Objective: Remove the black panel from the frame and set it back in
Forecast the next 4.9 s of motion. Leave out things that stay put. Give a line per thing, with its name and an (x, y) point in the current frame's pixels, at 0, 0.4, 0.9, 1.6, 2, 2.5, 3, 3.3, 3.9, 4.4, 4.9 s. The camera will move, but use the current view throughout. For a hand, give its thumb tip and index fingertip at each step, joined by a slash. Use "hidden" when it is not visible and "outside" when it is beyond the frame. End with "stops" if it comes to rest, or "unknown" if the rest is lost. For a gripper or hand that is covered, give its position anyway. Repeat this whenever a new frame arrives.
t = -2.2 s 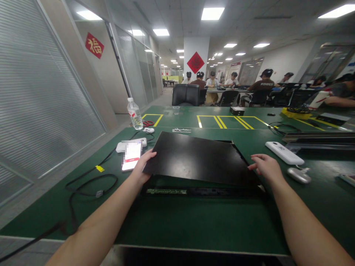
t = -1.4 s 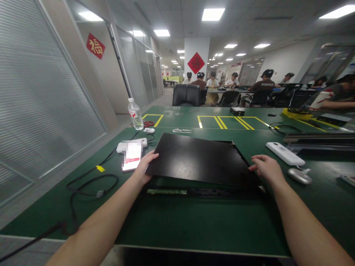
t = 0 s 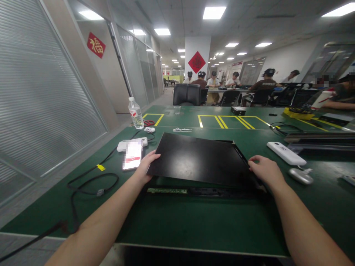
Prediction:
left hand: (162, 156)/(163, 150) (162, 156)/(163, 150) (162, 157)/(164, 152) (161, 153)/(161, 146) (162, 154)/(161, 147) (162, 160)/(162, 155) (160, 164)/(161, 159) (160, 164)/(161, 159) (160, 164)/(161, 160) (163, 166)/(162, 158) (170, 182)/(172, 177)

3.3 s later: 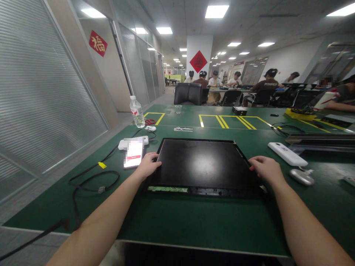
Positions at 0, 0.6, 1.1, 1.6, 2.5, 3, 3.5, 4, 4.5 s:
left hand: (161, 163)/(162, 158) (161, 163)/(162, 158) (163, 165)/(163, 157) (170, 181)/(173, 175) (167, 184)/(173, 178) (169, 184)/(173, 178) (156, 161)/(153, 162) (154, 164)/(152, 166) (152, 164)/(152, 166)

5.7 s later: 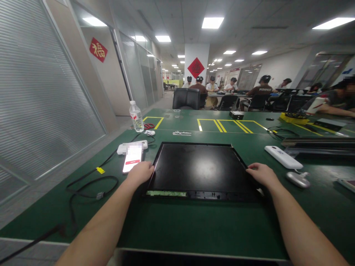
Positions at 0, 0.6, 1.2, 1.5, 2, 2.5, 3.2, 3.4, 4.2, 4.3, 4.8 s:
left hand: (152, 166)/(151, 173) (153, 163)/(149, 166) (157, 160)/(152, 158) (156, 160)/(152, 158) (158, 158)/(154, 158) (159, 157)/(159, 158) (163, 158)/(157, 155) (163, 157)/(159, 156) (163, 156)/(159, 155) (162, 156)/(158, 156) (163, 155)/(161, 152)

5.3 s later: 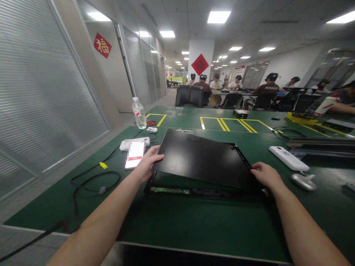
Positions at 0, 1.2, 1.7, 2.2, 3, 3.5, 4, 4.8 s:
flat black panel: (202, 156) (202, 152) (209, 150) (209, 150) (269, 145) (287, 149) (285, 151) (273, 150)
left hand: (165, 156)/(164, 147) (164, 159)/(161, 146) (155, 153)/(156, 145) (156, 150)/(158, 145) (169, 159)/(167, 155) (169, 163)/(169, 159) (170, 165)/(171, 162) (171, 168)/(172, 165)
right hand: (252, 170)/(251, 169) (251, 162)/(249, 165) (261, 155)/(255, 155) (260, 157)/(252, 156) (281, 158)/(294, 161) (288, 162)/(304, 164) (284, 160)/(301, 164) (271, 160)/(287, 161)

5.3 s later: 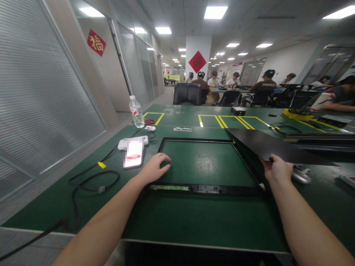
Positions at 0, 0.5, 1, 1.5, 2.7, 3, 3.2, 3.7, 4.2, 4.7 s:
flat black panel: (271, 146) (250, 143) (230, 140) (212, 144) (194, 149) (194, 151) (192, 151) (190, 152) (189, 151) (194, 153)
left hand: (170, 165)/(171, 163) (167, 160)/(168, 156) (158, 147)/(160, 147) (155, 148)/(158, 145) (153, 149)/(157, 141) (153, 152)/(158, 140) (151, 150)/(156, 139) (149, 148)/(153, 138) (146, 146)/(149, 139) (152, 153)/(154, 144)

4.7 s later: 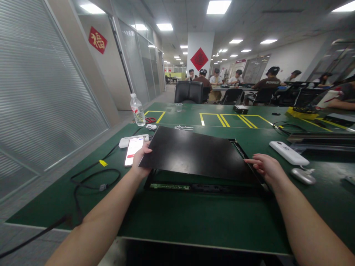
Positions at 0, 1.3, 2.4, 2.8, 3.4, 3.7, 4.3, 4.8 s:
left hand: (152, 151)/(154, 142) (159, 153)/(161, 143) (160, 154)/(162, 145) (159, 156)/(159, 147) stops

